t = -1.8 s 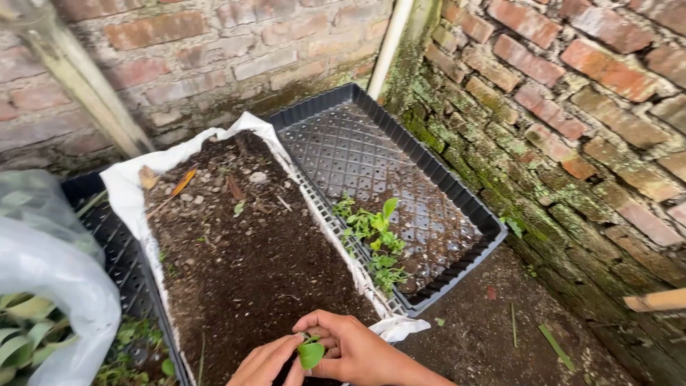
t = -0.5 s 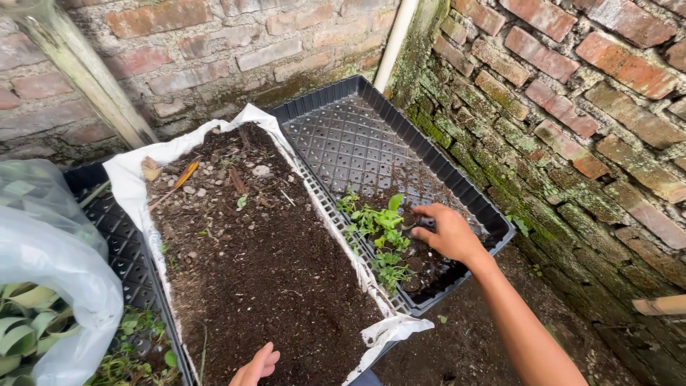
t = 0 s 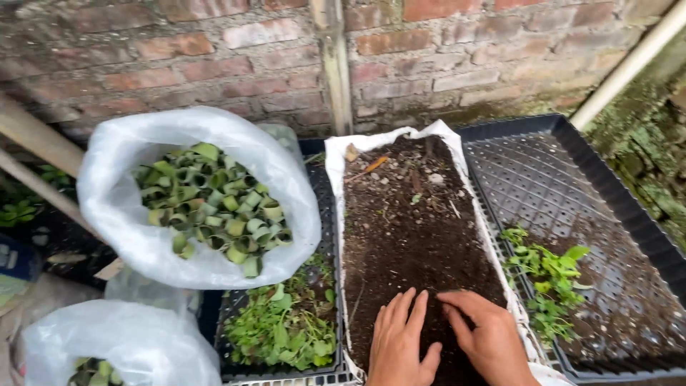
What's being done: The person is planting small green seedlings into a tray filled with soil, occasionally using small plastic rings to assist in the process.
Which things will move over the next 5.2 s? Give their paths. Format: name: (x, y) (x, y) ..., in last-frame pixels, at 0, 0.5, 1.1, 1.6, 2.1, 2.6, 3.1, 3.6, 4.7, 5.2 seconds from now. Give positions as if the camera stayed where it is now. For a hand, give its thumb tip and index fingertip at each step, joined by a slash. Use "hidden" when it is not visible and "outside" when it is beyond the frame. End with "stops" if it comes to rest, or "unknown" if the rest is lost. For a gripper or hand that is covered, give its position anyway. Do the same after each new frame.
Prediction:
small green rolled leaf ring: hidden hidden hidden hidden hidden hidden (209, 205) (352, 335) (350, 368) (408, 378)
left hand: (439, 343)/(425, 291) (245, 241)/(251, 225) (231, 191)/(226, 197) (243, 201)/(253, 193) (232, 205)/(236, 186) (223, 188)/(224, 184) (211, 206)/(218, 199) (354, 318)/(361, 322) (354, 371)/(348, 359) unknown
right hand: (445, 309)/(437, 297) (437, 318)/(436, 300) (443, 347)/(444, 326) (457, 361)/(450, 342) (456, 366)/(446, 349) (460, 368)/(450, 360) (465, 373)/(453, 361) outside/(427, 369) (329, 332)/(318, 293) (397, 377)/(391, 364)

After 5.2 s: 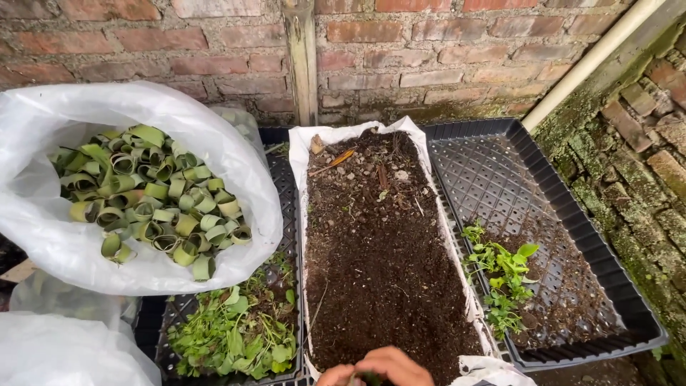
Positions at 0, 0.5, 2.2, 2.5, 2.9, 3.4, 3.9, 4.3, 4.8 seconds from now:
small green rolled leaf ring: (370, 379) (370, 321) (362, 312) stops
small green seedling: hidden hidden (322, 362) (344, 380) (350, 367) (355, 375) (363, 385) stops
right hand: (359, 378)/(353, 365) (363, 335)/(367, 303) (347, 362)/(338, 356) (353, 369)/(343, 363) (376, 340)/(372, 321) (372, 363)/(364, 360) (365, 376)/(368, 375) (367, 379)/(367, 380) (367, 385)/(364, 383)

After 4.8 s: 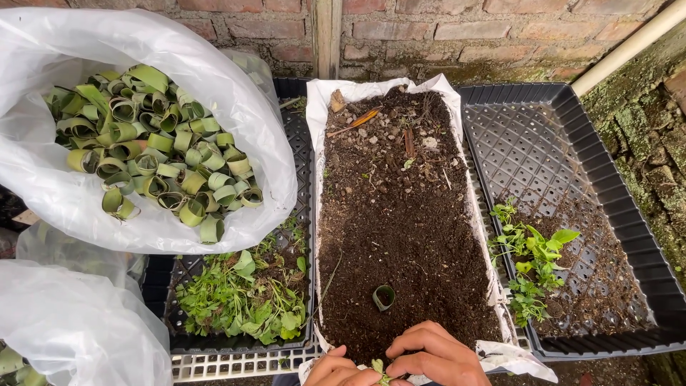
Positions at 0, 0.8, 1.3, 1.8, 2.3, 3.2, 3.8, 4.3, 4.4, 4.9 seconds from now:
small green seedling: (381, 372) (382, 376) (386, 382) (386, 380) (377, 376) (336, 361) (325, 362) (334, 375) (337, 372) (338, 367)
left hand: (385, 383)/(383, 375) (388, 385)/(387, 379) (385, 382)/(388, 383) outside outside (327, 366)/(329, 350) (326, 357)/(333, 350) (359, 379)/(357, 350) outside/(363, 353) (364, 369)/(361, 352)
right hand: (390, 380)/(384, 374) (396, 384)/(388, 378) outside/(383, 379) outside/(384, 379) outside/(376, 380) (360, 346)/(354, 348) (349, 351)/(340, 340) (369, 366)/(364, 361) (368, 370)/(363, 365) (376, 359)/(369, 355)

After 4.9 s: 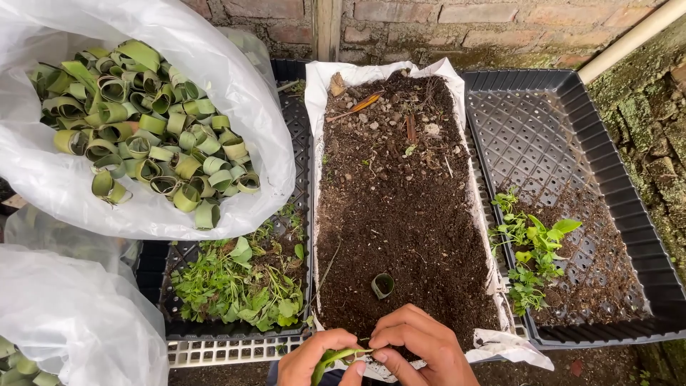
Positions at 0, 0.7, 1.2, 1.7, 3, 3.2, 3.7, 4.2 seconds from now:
small green seedling: (337, 356) (313, 351) (368, 286) (369, 267) (372, 274) (370, 274) (368, 274) (375, 273)
left hand: (362, 358)/(359, 341) (332, 355)/(330, 337) (392, 290)/(392, 287) (388, 275)/(385, 268) (379, 282)/(381, 287) (378, 283)/(381, 282) (383, 279)/(381, 276) (387, 277)/(386, 272)
right hand: (375, 349)/(368, 344) (389, 298)/(383, 283) (415, 289)/(416, 266) (409, 302)/(411, 285) (444, 237)/(411, 251) (418, 256)/(394, 242) (401, 298)/(384, 283) (394, 300)/(384, 287)

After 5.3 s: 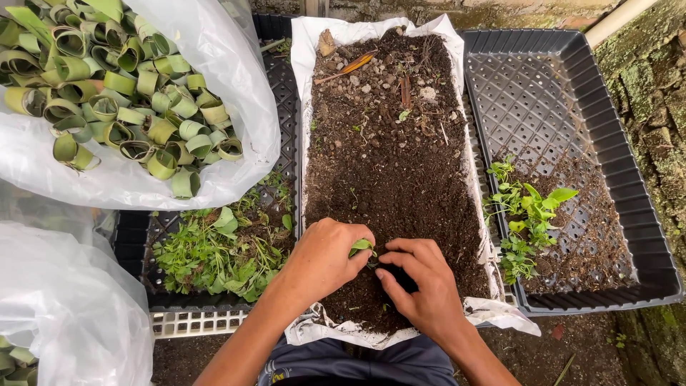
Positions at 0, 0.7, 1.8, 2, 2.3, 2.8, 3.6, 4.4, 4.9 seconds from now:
left hand: (372, 251)/(376, 244) (373, 255)/(376, 247) (370, 250)/(373, 240) (370, 249)/(372, 243) (372, 249)/(373, 246) (371, 251)/(374, 245) (369, 254)/(370, 249) (360, 258)/(370, 223) (346, 273)/(338, 243)
right hand: (377, 272)/(381, 257) (376, 283)/(378, 264) (397, 272)/(396, 251) (392, 286)/(381, 266) (393, 292)/(373, 263) (405, 295)/(387, 288) (409, 290)/(394, 290) (401, 277)/(397, 262) (366, 278)/(375, 255)

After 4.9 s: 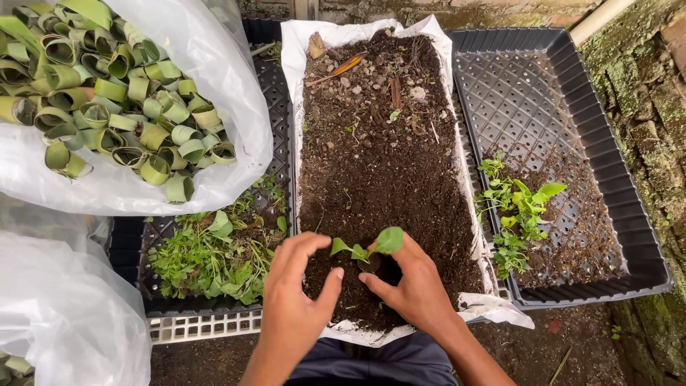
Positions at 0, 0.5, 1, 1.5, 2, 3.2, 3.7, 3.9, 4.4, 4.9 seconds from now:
small green rolled leaf ring: (366, 264) (369, 269) (370, 266) (371, 270) (374, 272) (563, 201) (548, 212) (552, 210) hidden hidden
small green seedling: (366, 249) (371, 253) (370, 251) (382, 264) (383, 270) (569, 188) (550, 197) (553, 197) (565, 215) (565, 215)
left hand: (341, 271)/(332, 242) (372, 268)/(351, 233) stops
right hand: (361, 276)/(369, 253) (360, 270)/(374, 250) (364, 272)/(368, 250) (363, 280)/(365, 253) (364, 282)/(367, 255) (549, 196)/(558, 179) (542, 209)/(540, 201) (556, 206)/(542, 194) (436, 239)/(428, 221) (409, 268)/(414, 264)

